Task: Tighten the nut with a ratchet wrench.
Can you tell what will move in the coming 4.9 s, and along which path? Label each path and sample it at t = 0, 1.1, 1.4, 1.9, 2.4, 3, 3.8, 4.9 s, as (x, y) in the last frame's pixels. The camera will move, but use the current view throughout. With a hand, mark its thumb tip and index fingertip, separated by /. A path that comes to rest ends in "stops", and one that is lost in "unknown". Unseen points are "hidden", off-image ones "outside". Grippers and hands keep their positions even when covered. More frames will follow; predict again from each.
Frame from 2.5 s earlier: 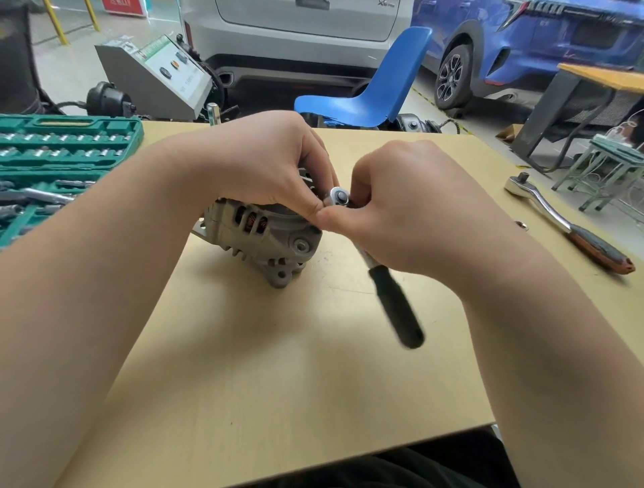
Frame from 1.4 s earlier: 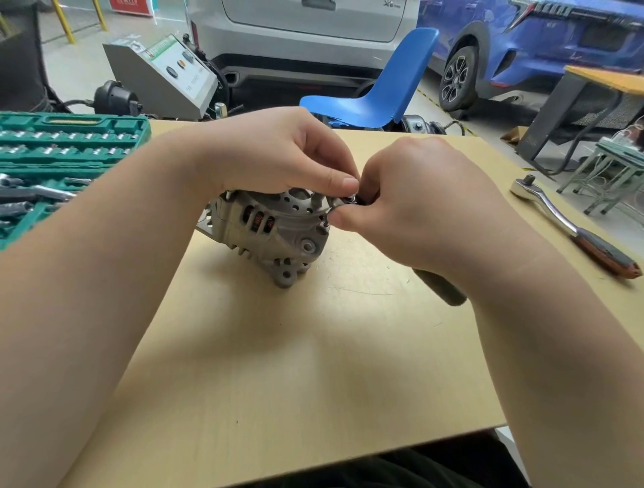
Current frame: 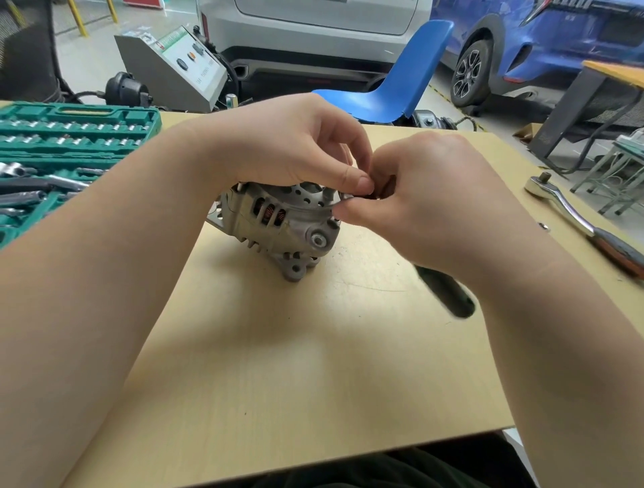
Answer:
ratchet wrench with dark green handle: (421, 269) (427, 272) (420, 271) (393, 270) (396, 263) (416, 265) (379, 199) (394, 271)
left hand: (374, 187)/(370, 182) (381, 192)/(380, 178) (374, 187)/(379, 176) (377, 193)/(382, 176) (380, 186)/(383, 175) (378, 192)/(380, 176) (380, 195)/(381, 172) (382, 195)/(384, 176)

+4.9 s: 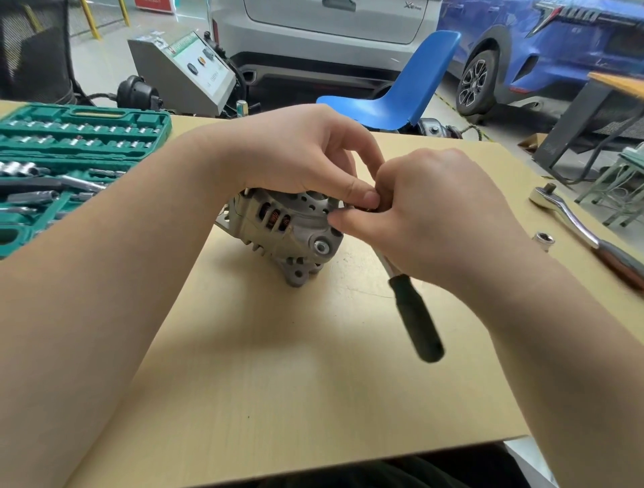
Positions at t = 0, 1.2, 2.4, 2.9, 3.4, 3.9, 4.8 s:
ratchet wrench with dark green handle: (399, 279) (398, 197) (416, 290) (406, 279) (403, 256) (361, 286) (412, 225)
left hand: (389, 204)/(391, 184) (385, 210)/(384, 185) (393, 205)/(388, 188) (387, 205)/(384, 191) (386, 199)/(380, 198) (386, 198)/(382, 202) (376, 190)/(375, 201)
right hand: (332, 209)/(381, 224) (350, 225)/(374, 212) (330, 211)/(384, 222) (324, 218)/(379, 224) (393, 254)/(394, 230) (323, 377)/(337, 267) (407, 236)/(397, 215)

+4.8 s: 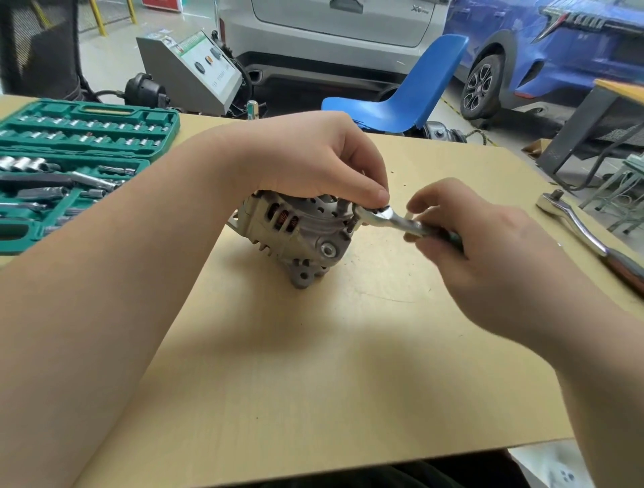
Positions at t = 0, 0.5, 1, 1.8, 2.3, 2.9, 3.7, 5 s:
ratchet wrench with dark green handle: (425, 229) (397, 252) (397, 244) (393, 232) (390, 235) (401, 287) (412, 216) (393, 226)
left hand: (389, 193)/(387, 205) (393, 196)/(386, 206) (406, 196)/(396, 204) (409, 199)/(393, 208) (407, 196)/(388, 206) (401, 197)/(392, 204) (385, 192)/(375, 201) (387, 189)/(378, 197)
right hand: (419, 240)/(410, 219) (381, 255)/(389, 230) (383, 247)/(397, 249) (375, 237)/(396, 239) (369, 236)/(391, 243) (369, 238)/(392, 257) (390, 218)/(395, 219) (369, 232)/(397, 238)

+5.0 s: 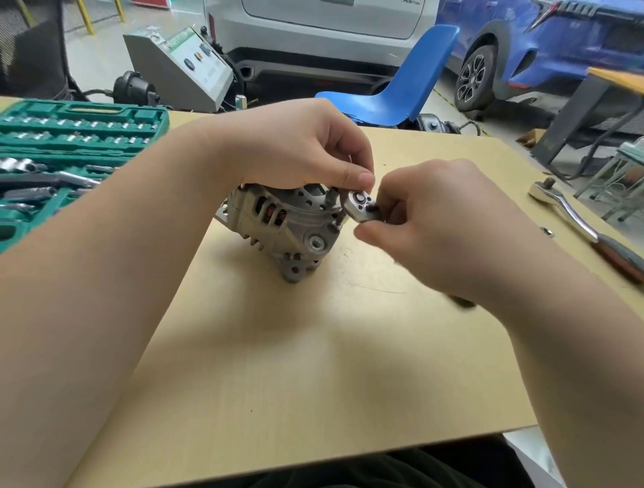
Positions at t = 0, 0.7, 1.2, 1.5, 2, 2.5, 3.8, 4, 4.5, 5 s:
ratchet wrench with dark green handle: (382, 216) (398, 201) (397, 201) (380, 216) (399, 274) (394, 275) (431, 252) (434, 243) (431, 226) (404, 218)
gray metal alternator: (281, 216) (279, 217) (279, 217) (279, 216) (279, 216) (276, 216) (300, 213) stops
left hand: (376, 180)/(368, 189) (373, 192)/(362, 183) (375, 183)/(373, 180) (375, 183)/(368, 182) (366, 187)/(363, 186) (368, 185)/(363, 184) (365, 171)/(377, 176) (359, 170)/(378, 171) (362, 167)/(381, 174) (390, 168)/(384, 179)
right hand: (359, 224)/(386, 228) (367, 213)/(371, 211) (364, 214)/(364, 205) (348, 225)/(383, 233) (345, 224)/(380, 235) (339, 216)/(384, 234) (390, 202)/(391, 230) (391, 193)/(393, 222) (384, 177)/(386, 207) (382, 184)/(391, 204)

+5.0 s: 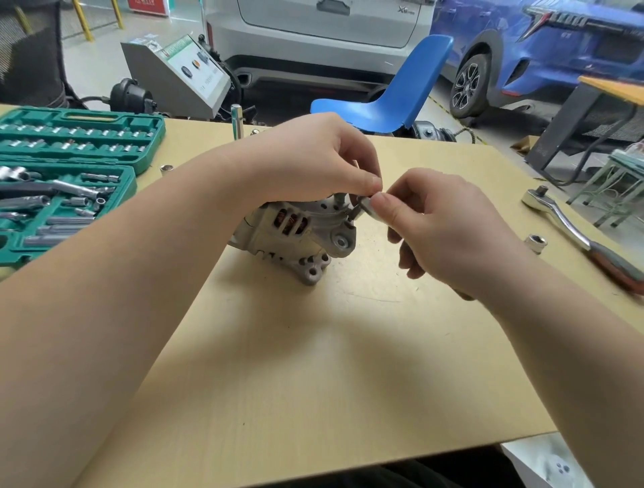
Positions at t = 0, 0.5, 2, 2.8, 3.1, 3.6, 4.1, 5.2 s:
ratchet wrench with dark green handle: (397, 228) (395, 205) (412, 262) (383, 198) (418, 257) (409, 262) (386, 279) (389, 210)
left hand: (383, 178)/(377, 189) (374, 178)/(372, 182) (377, 179)/(374, 186) (376, 176)/(377, 181) (377, 178)/(378, 180) (380, 178)/(382, 177) (375, 168)/(378, 176) (373, 170)/(376, 182)
right hand: (375, 195)/(384, 214) (377, 216)/(381, 206) (355, 214)/(373, 211) (366, 223)/(365, 200) (352, 218)/(374, 216) (351, 210)/(378, 224) (342, 224)/(378, 234) (369, 194)/(376, 208)

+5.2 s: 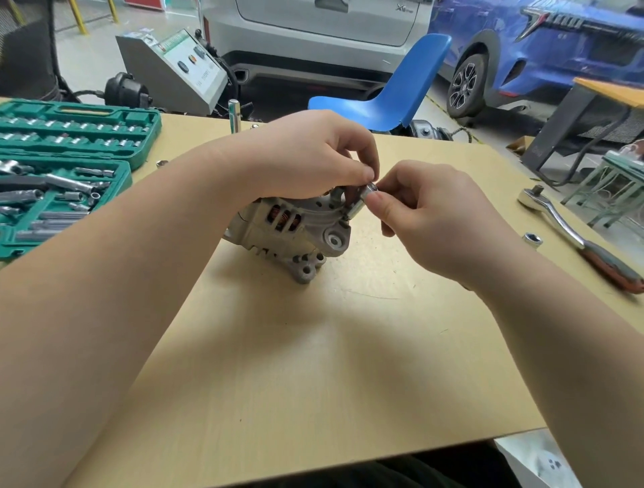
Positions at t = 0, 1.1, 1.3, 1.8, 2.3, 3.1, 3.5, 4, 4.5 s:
ratchet wrench with dark green handle: (387, 207) (408, 255) (431, 248) (417, 251) (399, 258) (392, 189) (427, 235) (426, 240) (413, 254)
left hand: (371, 167)/(375, 179) (377, 173)/(377, 168) (367, 175)/(369, 178) (373, 180)/(370, 177) (360, 176)/(371, 170) (345, 175)/(363, 167) (350, 154)/(365, 169) (352, 145)/(368, 164) (353, 145)/(368, 166)
right hand: (368, 191)/(375, 205) (356, 197)/(374, 215) (357, 205)/(370, 204) (352, 206)/(377, 213) (348, 203)/(381, 216) (368, 210)/(361, 193) (355, 213)/(383, 204) (353, 214)/(385, 204) (345, 207)/(381, 206)

